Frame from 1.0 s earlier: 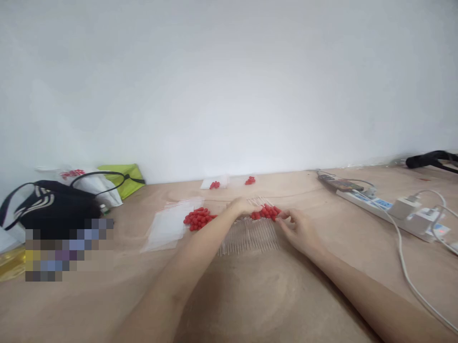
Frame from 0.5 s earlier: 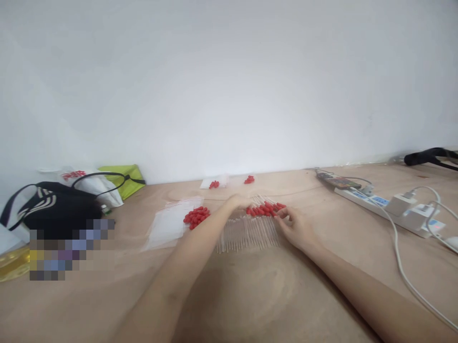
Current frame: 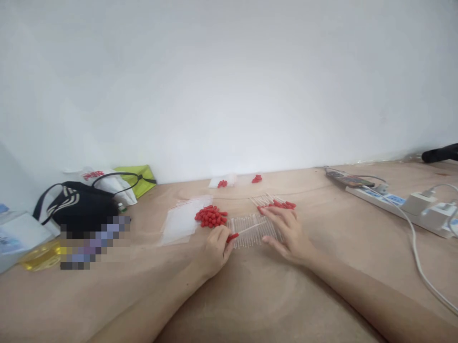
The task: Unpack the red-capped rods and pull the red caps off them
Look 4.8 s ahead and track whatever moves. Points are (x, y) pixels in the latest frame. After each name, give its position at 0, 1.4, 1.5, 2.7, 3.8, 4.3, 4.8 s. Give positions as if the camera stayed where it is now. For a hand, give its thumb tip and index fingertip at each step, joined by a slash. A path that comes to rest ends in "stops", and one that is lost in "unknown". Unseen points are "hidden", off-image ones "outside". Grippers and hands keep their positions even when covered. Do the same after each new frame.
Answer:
clear glass rod: (248, 229) (289, 216) (289, 219) hidden hidden hidden hidden
red rubber cap: (233, 237) (200, 198) (202, 202) hidden hidden hidden hidden
clear glass rod: hidden hidden hidden hidden (249, 247) (250, 256) (235, 238)
red rubber cap: hidden hidden hidden hidden (262, 246) (260, 257) (276, 237)
left hand: (233, 239)/(232, 240) (208, 203)/(205, 203) (210, 204)/(206, 205) (224, 236)/(221, 242) (246, 249)/(247, 249) (243, 252)/(243, 257) (230, 241)/(233, 245)
right hand: (265, 237)/(263, 214) (294, 221)/(297, 230) (292, 222)/(295, 231) (282, 204)/(284, 207) (261, 248)/(257, 245) (263, 259)/(263, 261) (278, 240)/(274, 241)

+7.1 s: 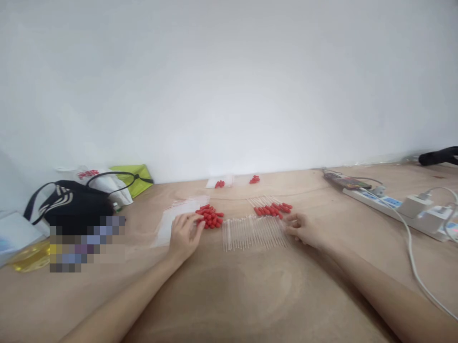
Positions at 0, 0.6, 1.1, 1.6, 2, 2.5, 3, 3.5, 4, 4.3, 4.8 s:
clear glass rod: hidden (270, 200) (246, 222) (243, 248) (244, 256) (221, 221) (235, 224) (233, 230) hidden hidden hidden
red rubber cap: hidden (279, 208) (264, 225) (252, 248) (251, 256) (284, 216) (285, 222) (284, 222) stops
clear glass rod: hidden hidden hidden hidden hidden hidden hidden hidden hidden (267, 203) (244, 222)
red rubber cap: hidden hidden hidden hidden hidden hidden hidden hidden hidden (275, 208) (264, 224)
left hand: (202, 221)/(203, 218) (207, 232)/(210, 233) (224, 238)/(228, 224) (239, 247)/(239, 250) (238, 252)/(238, 259) (211, 226)/(216, 226) (229, 231)/(237, 228) (247, 246)/(243, 236) (240, 251)/(238, 230) (229, 234)/(227, 217) (231, 236)/(232, 219)
right hand: (283, 227)/(286, 222) (276, 211)/(279, 219) (272, 227)/(270, 227) (254, 252)/(250, 244) (259, 257)/(255, 258) (288, 219)/(284, 219) (284, 223)/(291, 225) (284, 221)/(286, 227) (283, 213)/(283, 215) (270, 206)/(274, 213) (268, 225)/(266, 226)

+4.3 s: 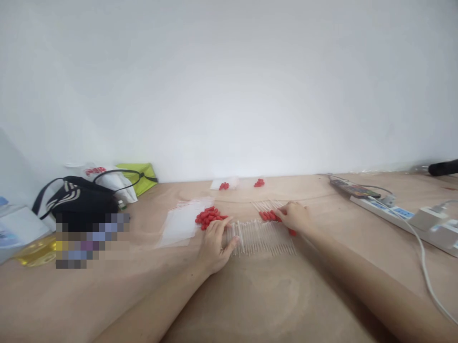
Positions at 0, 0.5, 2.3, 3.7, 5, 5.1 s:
clear glass rod: (273, 207) (250, 225) (234, 221) hidden hidden hidden
red rubber cap: (281, 212) (270, 228) (299, 219) (296, 229) hidden hidden
clear glass rod: hidden hidden hidden (287, 205) (254, 256) (255, 256)
red rubber cap: hidden hidden hidden (298, 212) (264, 256) (264, 257)
left hand: (235, 237)/(234, 220) (237, 239)/(238, 222) (229, 231)/(236, 220) (243, 259)/(240, 232) (251, 253)/(249, 255) (250, 254)/(248, 257)
right hand: (277, 210)/(280, 218) (275, 230)/(273, 230) (299, 223)/(294, 220) (298, 212)/(298, 214) (266, 257)/(267, 256) (267, 258)/(269, 259)

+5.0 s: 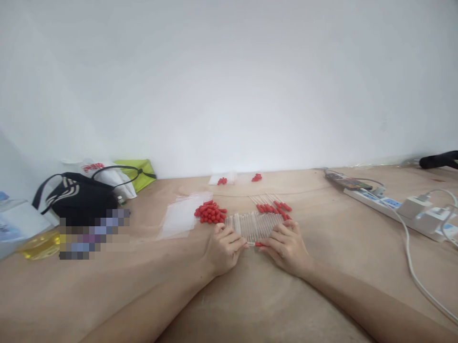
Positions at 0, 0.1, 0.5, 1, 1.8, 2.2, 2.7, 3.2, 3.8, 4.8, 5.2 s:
clear glass rod: (250, 245) (251, 245) (246, 242) (238, 210) (244, 228) hidden hidden hidden hidden hidden hidden
red rubber cap: (260, 245) (259, 245) (266, 242) (296, 211) (290, 218) hidden hidden hidden hidden hidden hidden
clear glass rod: hidden hidden hidden hidden hidden hidden (276, 200) (278, 196) (250, 233) (235, 224) (241, 214)
red rubber cap: hidden hidden hidden hidden hidden hidden (284, 204) (286, 201) (262, 232) (287, 213) (296, 208)
left hand: (247, 242)/(246, 245) (246, 243)/(244, 246) (236, 238)/(238, 241) (235, 218)/(242, 209) (259, 251)/(249, 226) (257, 254)/(247, 217) (237, 237)/(238, 227) (244, 229)/(247, 218) (247, 233)/(249, 234) (232, 227)/(239, 224) (240, 218)/(247, 211)
right hand: (261, 245)/(262, 244) (262, 247)/(265, 247) (275, 240)/(271, 243) (294, 213)/(295, 213) (291, 215)/(290, 218) (292, 215)/(292, 217) (283, 204)/(287, 206) (289, 203)/(288, 206) (263, 237)/(261, 232) (289, 214)/(286, 216) (298, 211)/(300, 212)

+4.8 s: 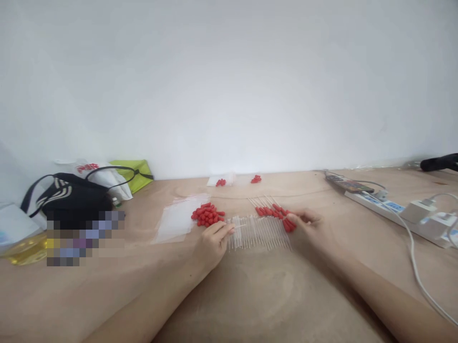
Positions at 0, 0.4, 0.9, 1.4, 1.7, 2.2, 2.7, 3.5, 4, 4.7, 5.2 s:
clear glass rod: (233, 229) (239, 218) (245, 230) hidden hidden hidden hidden hidden hidden hidden hidden
red rubber cap: (287, 217) (296, 212) (295, 220) hidden hidden hidden hidden hidden hidden hidden hidden
clear glass rod: hidden hidden hidden hidden (278, 203) (280, 198) (258, 241) (237, 233) (243, 225) (251, 228) hidden
red rubber cap: hidden hidden hidden hidden (288, 211) (289, 202) (268, 241) (285, 228) (294, 211) (293, 217) hidden
left hand: (230, 232)/(237, 229) (238, 222)/(246, 215) (255, 245)/(252, 239) (243, 254)/(244, 236) (235, 252)/(238, 239) (233, 249)/(237, 236) (253, 244)/(256, 241) (231, 235)/(235, 235) (243, 224)/(251, 220) (254, 243)/(253, 242) (245, 258)/(244, 228)
right hand: (289, 219)/(286, 220) (298, 215)/(300, 216) (294, 217)/(296, 222) (294, 217)/(294, 223) (289, 211)/(293, 216) (289, 204)/(292, 208) (276, 244)/(274, 245) (289, 234)/(283, 233) (296, 213)/(296, 214) (289, 213)/(293, 220) (287, 209)/(287, 211)

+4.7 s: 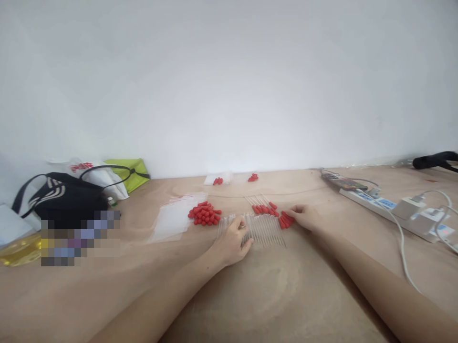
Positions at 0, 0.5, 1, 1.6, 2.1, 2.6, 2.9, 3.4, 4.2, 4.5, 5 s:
clear glass rod: hidden (266, 199) (267, 198) (255, 221) (250, 246) (226, 225) (223, 212) (225, 227) hidden hidden hidden
red rubber cap: hidden (273, 206) (275, 202) (273, 226) (258, 247) (278, 224) (298, 202) (292, 211) hidden hidden hidden
left hand: (250, 241)/(249, 240) (241, 256)/(241, 227) (239, 249)/(235, 218) (245, 241)/(237, 214) (246, 244)/(245, 247) (225, 230)/(228, 230) (217, 221)/(224, 213) (226, 236)/(227, 232) (224, 254)/(228, 230) (222, 247)/(227, 229) (221, 229)/(224, 217)
right hand: (285, 211)/(289, 218) (283, 207)/(283, 209) (271, 200)/(277, 205) (275, 229)/(270, 222) (261, 248)/(258, 246) (282, 229)/(275, 226) (299, 207)/(295, 201) (292, 213)/(294, 215) (276, 207)/(280, 211) (264, 206)/(269, 209) (266, 207)/(269, 212)

